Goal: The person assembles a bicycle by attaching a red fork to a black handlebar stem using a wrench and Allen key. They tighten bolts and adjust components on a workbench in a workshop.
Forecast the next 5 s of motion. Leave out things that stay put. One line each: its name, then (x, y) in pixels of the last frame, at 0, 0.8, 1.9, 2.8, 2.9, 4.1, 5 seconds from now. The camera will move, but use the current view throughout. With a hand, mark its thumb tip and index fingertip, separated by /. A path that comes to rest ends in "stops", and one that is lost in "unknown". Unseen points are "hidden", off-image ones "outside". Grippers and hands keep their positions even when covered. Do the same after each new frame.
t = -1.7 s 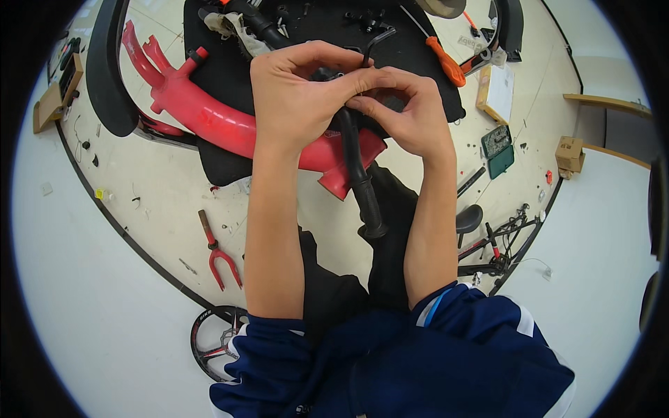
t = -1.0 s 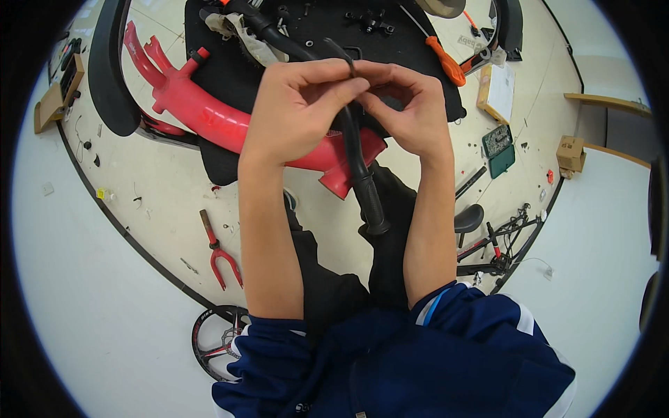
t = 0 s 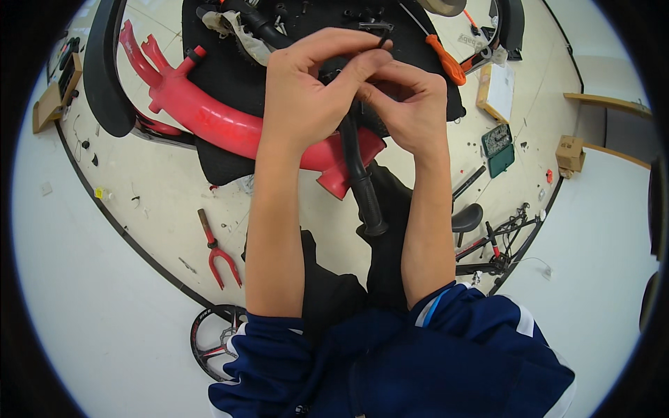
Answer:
black Allen key: (383, 41) (379, 38) (354, 39) (362, 44) (363, 45) (344, 54) (389, 40)
black stem faceplate: (330, 76) (330, 76) (330, 76) (330, 76) (330, 76) hidden (277, 89)
left hand: (377, 61)/(375, 46) (369, 55)/(364, 41) (360, 47)/(354, 37) (364, 53)/(352, 41) (367, 54)/(355, 41) (340, 55)/(342, 43) (289, 80)/(280, 82)
right hand: (355, 89)/(357, 72) (364, 83)/(364, 70) (359, 90)/(357, 77) (357, 86)/(358, 70) (357, 87)/(358, 70) (357, 53)/(352, 55) (410, 66)/(409, 63)

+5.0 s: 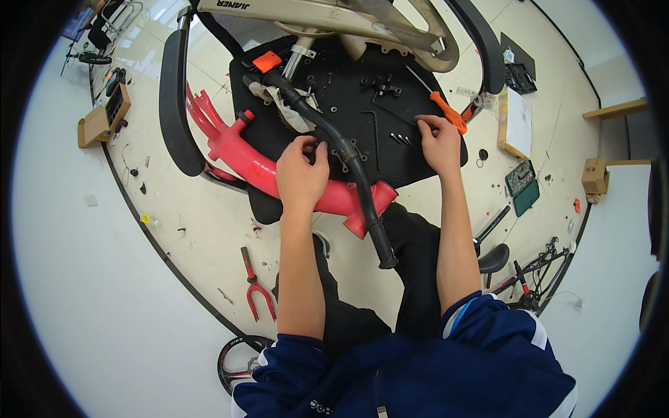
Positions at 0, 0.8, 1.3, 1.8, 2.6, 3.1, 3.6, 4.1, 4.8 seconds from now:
black handlebar: (343, 145) (318, 148) (333, 140) (338, 138) (349, 134) (358, 128) (300, 108) (412, 48) (361, 63)
black handlebar stem: (353, 153) (361, 135) (351, 121) stops
left hand: (320, 142)/(314, 143) (299, 120)/(319, 131) (303, 120)/(330, 124) (298, 122)/(313, 126) (336, 132)/(331, 127) (346, 125)/(347, 118) (297, 109)/(285, 98) (281, 118)/(299, 107) (292, 118)/(312, 112)
right hand: (420, 122)/(419, 119) (353, 152)/(355, 133) (400, 110)/(388, 106) (375, 128)/(369, 127) (365, 140)/(367, 138) (365, 153)/(367, 137) (354, 171)/(368, 163) (353, 136)/(365, 157) (364, 142)/(376, 157)

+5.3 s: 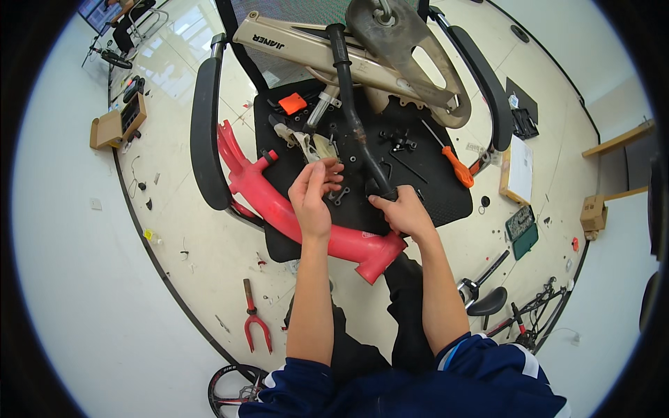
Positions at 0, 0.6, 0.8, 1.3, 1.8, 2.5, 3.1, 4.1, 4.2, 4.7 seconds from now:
black handlebar: (358, 131) (349, 131) (322, 132) (318, 144) (319, 133) (454, 135) (420, 112) (423, 127) stops
black handlebar stem: (372, 182) (372, 182) (372, 182) (372, 182) (372, 182) (372, 182) (372, 182) (380, 157) (373, 161) (355, 170)
left hand: (316, 164)/(333, 160) (313, 162)/(332, 159) (291, 165)/(319, 162) (304, 162)/(329, 165) (310, 164)/(326, 166) (304, 169)/(311, 169) (299, 191)/(307, 193) (329, 191)/(333, 194) (341, 190)/(344, 190) (358, 174)/(359, 170)
right hand: (372, 200)/(389, 213) (374, 200)/(387, 201) (370, 197)/(377, 186) (368, 197)/(375, 181) (363, 196)/(372, 177) (398, 167)/(405, 190) (435, 167)/(447, 160) (391, 159)/(392, 143) (389, 163)/(385, 141) (389, 168)/(392, 136)

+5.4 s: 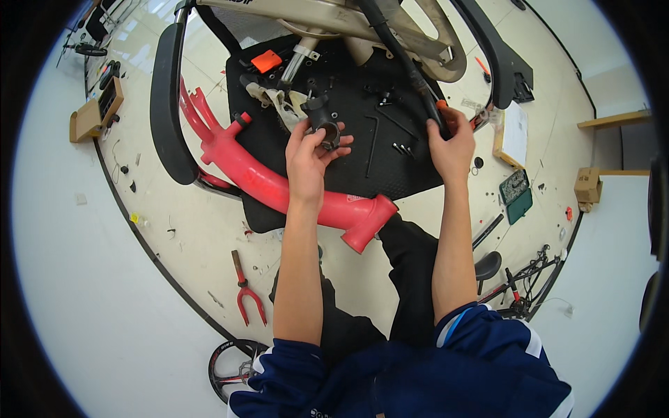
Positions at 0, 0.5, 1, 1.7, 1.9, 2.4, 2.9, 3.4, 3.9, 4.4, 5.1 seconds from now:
black handlebar: (416, 80) (448, 136) stops
black handlebar stem: (322, 122) (388, 123) (345, 132) stops
red bicycle fork: (244, 287) (244, 287) (244, 287) (244, 287) (253, 279) (252, 284) (250, 293) (294, 302) (315, 288) (295, 292) (300, 271)
red bicycle frame: (276, 191) (276, 191) (276, 191) (276, 191) (276, 191) (276, 191) (287, 186) (298, 199) stops
left hand: (321, 130)/(323, 116) (354, 163)/(356, 125) (347, 161)/(349, 140) (251, 286)/(251, 285) (273, 302)/(266, 305) (263, 302)/(260, 299) (258, 328)/(251, 320) (290, 344)/(283, 334) (309, 333)/(299, 322) (286, 341)/(281, 333) (289, 315)/(282, 307)
right hand: (429, 120)/(443, 110) (376, 128)/(380, 122) (381, 130)/(383, 113) (416, 111)/(414, 103) (467, 132)/(466, 124) (460, 166)/(456, 159) (378, 178)/(386, 171) (313, 308)/(304, 291) (324, 280)/(315, 279) (299, 282)/(291, 282) (350, 233)/(343, 230)

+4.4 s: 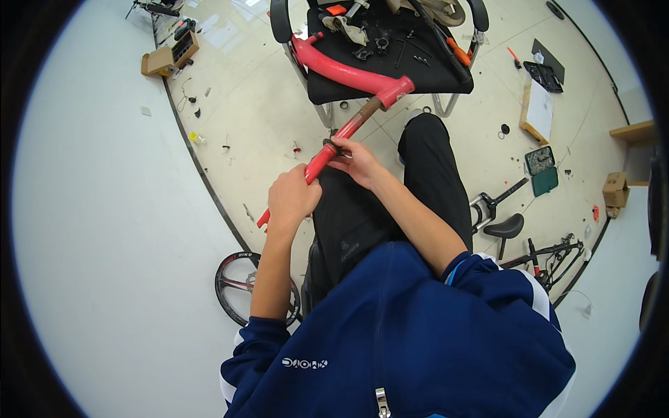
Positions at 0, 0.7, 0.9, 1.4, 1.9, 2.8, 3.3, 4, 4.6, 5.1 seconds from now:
red bicycle fork: (328, 152) (337, 143) (341, 138) (355, 122) (352, 122) (355, 116) (362, 112) (363, 117) stops
left hand: (310, 180)/(307, 178) (318, 171)/(314, 169) (323, 164)/(319, 161) (335, 147)/(330, 144) (335, 146)/(330, 139) (334, 139)/(330, 136) (338, 133)/(337, 127) (357, 132)/(348, 130) (360, 106)/(362, 107) (360, 134)/(346, 122)
right hand: (335, 137)/(328, 143) (380, 117)/(376, 121) (405, 85)/(411, 85) (402, 78)/(402, 86) (397, 82)/(401, 89) (391, 84)/(390, 93) (391, 84)/(389, 94) (373, 115)/(366, 115) (372, 117)/(369, 116) (390, 95)/(381, 99)

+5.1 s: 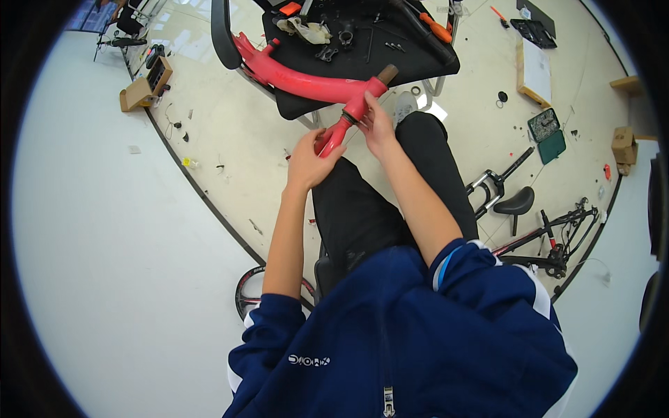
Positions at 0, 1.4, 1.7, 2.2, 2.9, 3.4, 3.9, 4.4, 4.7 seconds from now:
black handlebar stem: (345, 38) (345, 38) (345, 38) (345, 38) (345, 38) (349, 18) (394, 86) (389, 88) (391, 92)
red bicycle fork: (344, 122) (323, 138) (321, 139) (319, 142) (323, 142) (326, 140) (321, 135) stops
red bicycle frame: (304, 85) (297, 93) (297, 92) (291, 88) stops
left hand: (341, 145)/(325, 133) (294, 164)/(292, 158) (312, 156)/(301, 141) (352, 132)/(335, 104) (351, 130)/(341, 102) (356, 131)/(345, 102) (353, 121)/(341, 95) stops
right hand: (367, 93)/(358, 98) (337, 110)/(337, 111) (327, 120)/(330, 122) (354, 125)/(348, 128) (361, 55)/(363, 39) (360, 29)/(362, 14) (394, 77)/(394, 90) (390, 81)/(391, 88) (382, 79)/(389, 92)

